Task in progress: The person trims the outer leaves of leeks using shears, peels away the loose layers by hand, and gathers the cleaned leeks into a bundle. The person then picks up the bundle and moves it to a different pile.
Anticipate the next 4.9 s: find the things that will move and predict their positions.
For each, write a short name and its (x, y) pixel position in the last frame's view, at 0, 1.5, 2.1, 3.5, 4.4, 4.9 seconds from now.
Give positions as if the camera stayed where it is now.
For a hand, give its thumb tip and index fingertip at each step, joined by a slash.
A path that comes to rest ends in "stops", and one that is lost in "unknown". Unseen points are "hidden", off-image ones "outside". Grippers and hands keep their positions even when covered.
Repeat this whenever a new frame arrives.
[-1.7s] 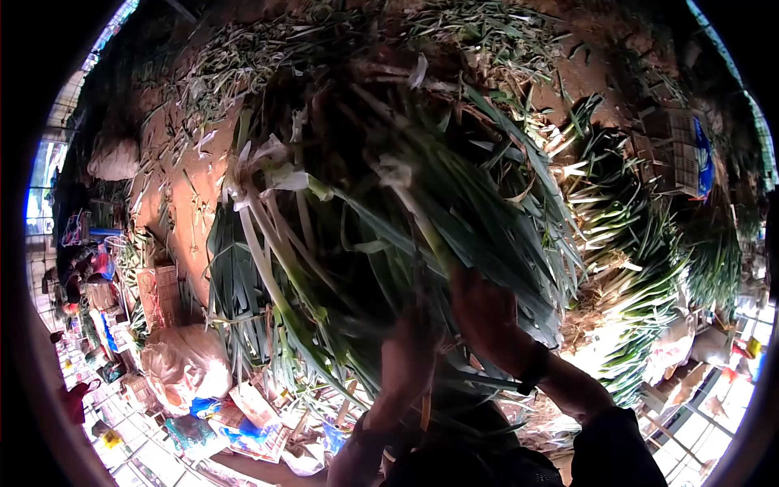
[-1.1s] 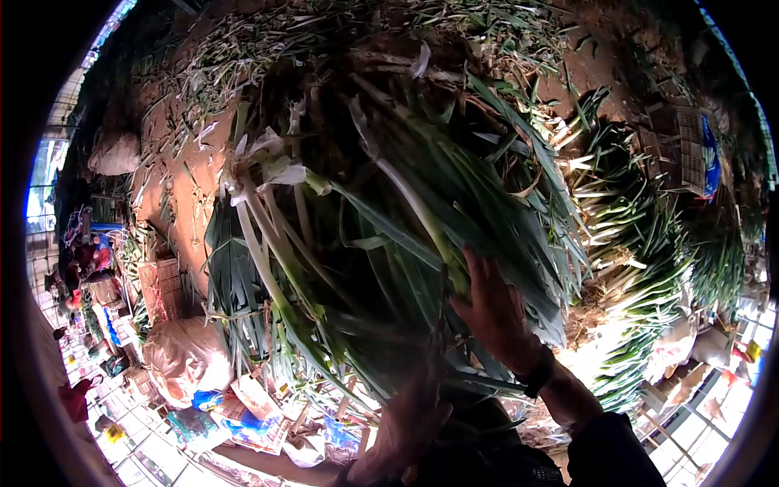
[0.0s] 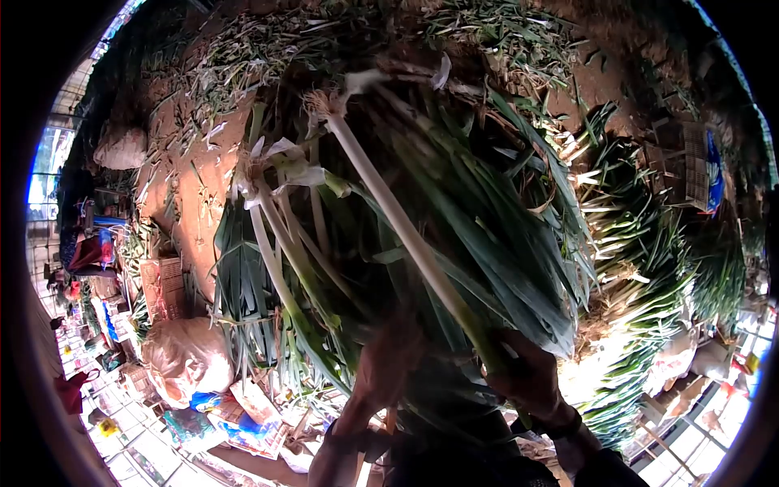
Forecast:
metal trimming tool with long tip: (408, 304) (460, 310) (435, 273) (238, 300) (468, 302) (447, 268)
leek with straight white stalk: (453, 302) (338, 275) (338, 275) hidden hidden hidden
leek with long green leaves: hidden (479, 263) (488, 279) (306, 260) (344, 249) (344, 249)
thick leek: hidden hidden hidden hidden (490, 230) (501, 261)
left hand: (415, 333)/(412, 304) (484, 361)/(458, 315) (450, 292)/(440, 279) (270, 347)/(260, 316) (476, 355)/(468, 311) (469, 290)/(456, 271)
right hand: (489, 375)/(493, 329) (491, 296)/(503, 278) (509, 319)/(507, 293) (311, 326)/(309, 277) (508, 278)/(517, 240) (524, 307)/(527, 261)

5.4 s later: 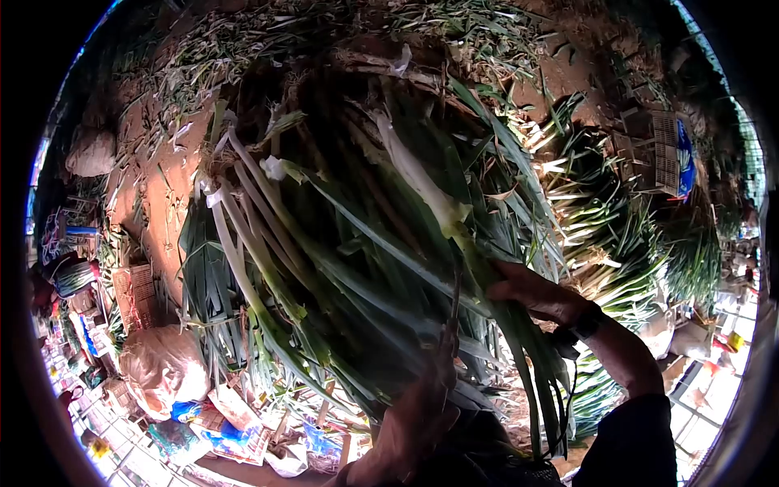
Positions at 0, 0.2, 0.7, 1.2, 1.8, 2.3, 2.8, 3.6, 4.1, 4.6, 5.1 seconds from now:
metal trimming tool with long tip: (449, 338) (442, 330) (411, 279) (399, 283) (362, 259) (201, 313) (335, 298) (410, 289) (400, 288) (404, 309) (425, 330)
thick leek: (465, 243) (470, 249) (477, 289) (451, 328) (455, 319) (299, 274) (273, 280) stops
slender leek with loose white skin: hidden hidden hidden hidden hidden hidden (405, 160) (445, 269) (461, 275) (458, 272) (466, 282)
left hand: (450, 407)/(438, 358) (449, 392)/(440, 349) (424, 329)/(406, 293) (414, 330)/(399, 292) (379, 291)/(365, 265) (239, 372)/(235, 333) (360, 367)/(329, 314) (427, 329)/(412, 307) (420, 325)/(407, 301) (430, 351)/(414, 315) (429, 384)/(419, 336)
right hand: (488, 292)/(470, 261) (495, 300)/(477, 266) (512, 346)/(479, 313) (479, 394)/(466, 346) (478, 377)/(483, 333) (314, 349)/(297, 304) (405, 182)/(400, 165) (466, 317)/(462, 275) (487, 320)/(485, 271) (498, 300)/(471, 300) (498, 308)/(482, 320)

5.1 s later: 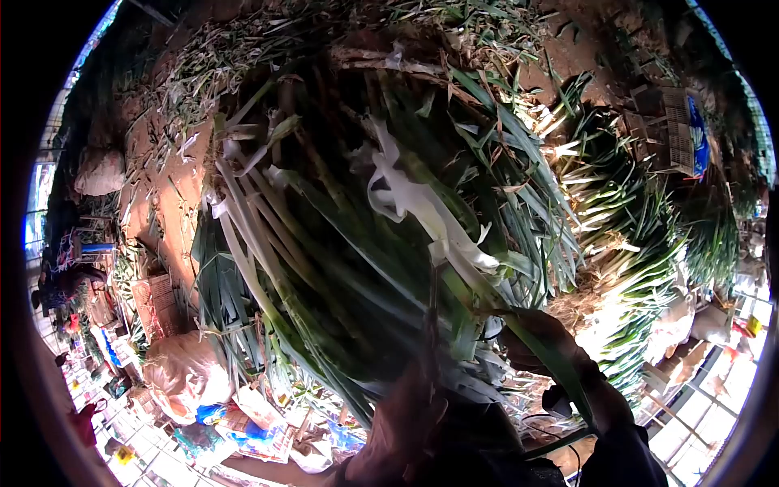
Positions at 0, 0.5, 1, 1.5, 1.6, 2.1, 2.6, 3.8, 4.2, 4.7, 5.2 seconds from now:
metal trimming tool with long tip: (430, 335) (384, 250) (388, 253) (359, 247) (391, 276) (240, 322) (335, 298) (413, 231) (388, 224) (387, 233) (377, 214)
slender leek with loose white skin: (475, 280) (459, 309) (454, 298) (445, 248) (446, 236) (276, 288) (304, 289) stops
leek with pale green stalk: hidden hidden hidden hidden hidden hidden (430, 187) (452, 232) (456, 251) (444, 265) (435, 276)
left hand: (434, 389)/(423, 342) (398, 291)/(389, 276) (390, 296)/(382, 282) (362, 303)/(351, 277) (372, 328)/(364, 295) (262, 375)/(231, 337) (342, 371)/(308, 323) (434, 261)/(414, 248) (405, 239)/(400, 242) (399, 263)/(387, 252) (376, 237)/(366, 248)
right hand: (506, 309)/(489, 322) (508, 362)/(493, 355) (497, 366)/(503, 344) (458, 285)/(462, 250) (451, 275)/(458, 235) (273, 336)/(284, 288) (435, 173)/(441, 158) (463, 253)/(467, 243) (474, 285)/(483, 269) (462, 307)/(472, 288) (451, 315)/(460, 299)

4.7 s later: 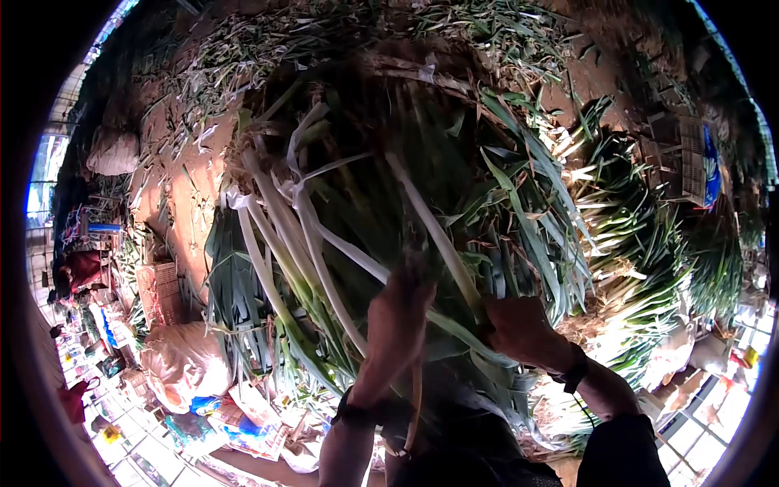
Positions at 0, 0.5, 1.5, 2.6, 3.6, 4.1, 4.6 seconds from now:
metal trimming tool with long tip: (411, 250) (403, 228) (254, 298) (250, 310) stops
leek with pale green stalk: (467, 287) (458, 297) (335, 291) hidden hidden hidden hidden
left hand: (427, 283)/(413, 270) (404, 255)/(392, 263) (257, 312)/(228, 292) (381, 307)/(370, 276) (286, 295)/(273, 292) (294, 294)/(292, 276) (309, 289)/(293, 275)
right hand: (480, 328)/(491, 311) (469, 335)/(480, 320) (398, 303)/(399, 270) (688, 337)/(683, 353) (325, 279)/(340, 259) (295, 315)/(300, 284) (312, 264)/(317, 267)

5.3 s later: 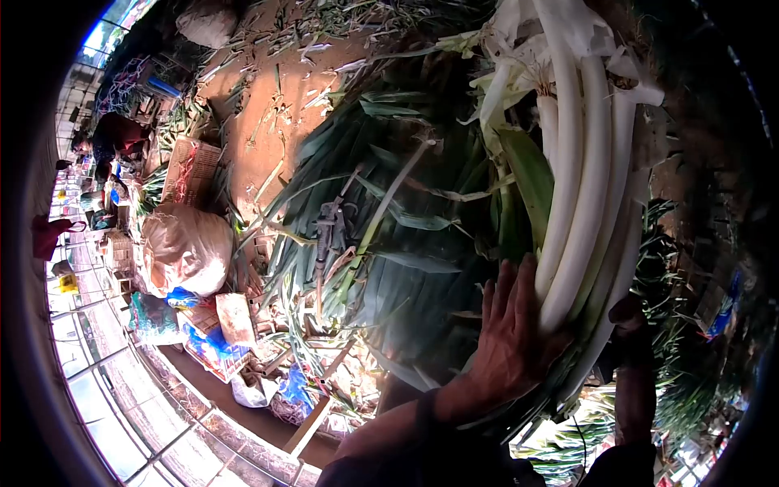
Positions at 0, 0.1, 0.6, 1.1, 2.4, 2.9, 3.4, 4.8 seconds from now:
bundle of peeled leeks: (582, 262) (614, 267) (602, 369) (557, 451) outside outside outside outside
left hand: (566, 329)/(525, 257) (595, 353)/(560, 278) (588, 428)/(584, 367) outside (485, 395)/(517, 331) (561, 471)/(593, 442) (624, 194)/(618, 167) outside
right hand: (606, 317)/(589, 277) (630, 338)/(618, 290) (613, 416)/(612, 362) (561, 476)/(560, 458) outside/(485, 470) outside/(485, 477) outside outside

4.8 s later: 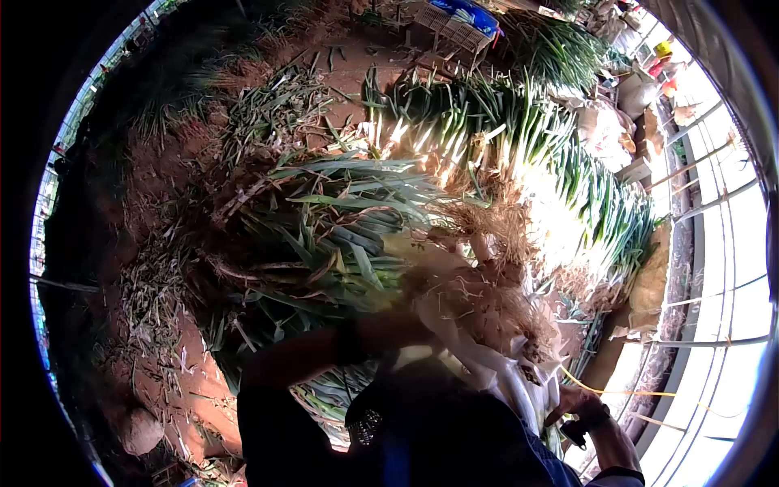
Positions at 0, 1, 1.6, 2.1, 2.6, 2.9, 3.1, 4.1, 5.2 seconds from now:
bundle of peeled leeks: (523, 390) (522, 307) (527, 352) (479, 366) (471, 365) (475, 369) (478, 366) (477, 368) (480, 349)
strip of white leek skin: hidden hidden hidden (310, 240) (371, 321) (242, 253) (426, 287) hidden hidden
left hand: (447, 346)/(460, 324) (301, 333)/(307, 302) (400, 340)/(401, 279) (309, 199)/(315, 209) (381, 293)/(386, 294) (206, 175)/(218, 177) (391, 310)/(388, 256) (444, 321)/(448, 313) (357, 260)/(370, 251)
right hand: (548, 405)/(539, 393) (538, 378)/(529, 368) (546, 405)/(534, 394) (517, 408)/(506, 405) (513, 415)/(503, 395) (517, 418)/(503, 395) (514, 413)/(501, 391) (512, 406)/(497, 382) (528, 393)/(518, 389)

